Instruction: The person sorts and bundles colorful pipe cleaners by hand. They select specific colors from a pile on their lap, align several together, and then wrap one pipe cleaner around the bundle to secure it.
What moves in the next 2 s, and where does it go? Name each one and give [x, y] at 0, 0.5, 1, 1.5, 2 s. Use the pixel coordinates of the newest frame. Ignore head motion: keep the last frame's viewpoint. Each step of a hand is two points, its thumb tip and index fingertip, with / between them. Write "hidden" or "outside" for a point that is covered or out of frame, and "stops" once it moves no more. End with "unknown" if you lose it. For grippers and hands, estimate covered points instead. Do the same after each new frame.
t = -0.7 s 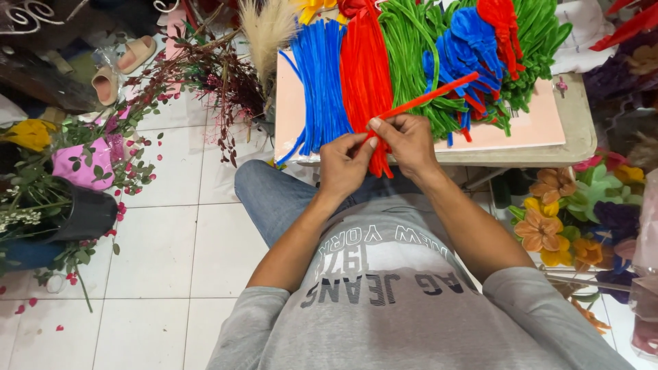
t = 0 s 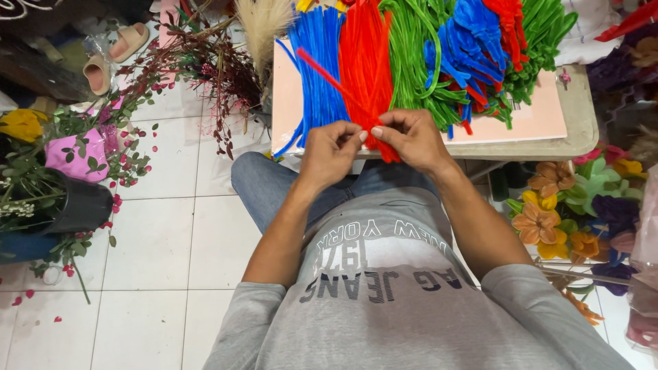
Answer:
left hand: [365, 135]/[366, 133] [363, 138]/[364, 144] [368, 138]/[365, 135] [368, 148]/[366, 134] [367, 141]/[370, 142]
right hand: [372, 129]/[372, 125] [371, 121]/[371, 118] [371, 135]/[366, 121] [377, 145]/[378, 137] [376, 138]/[378, 133]

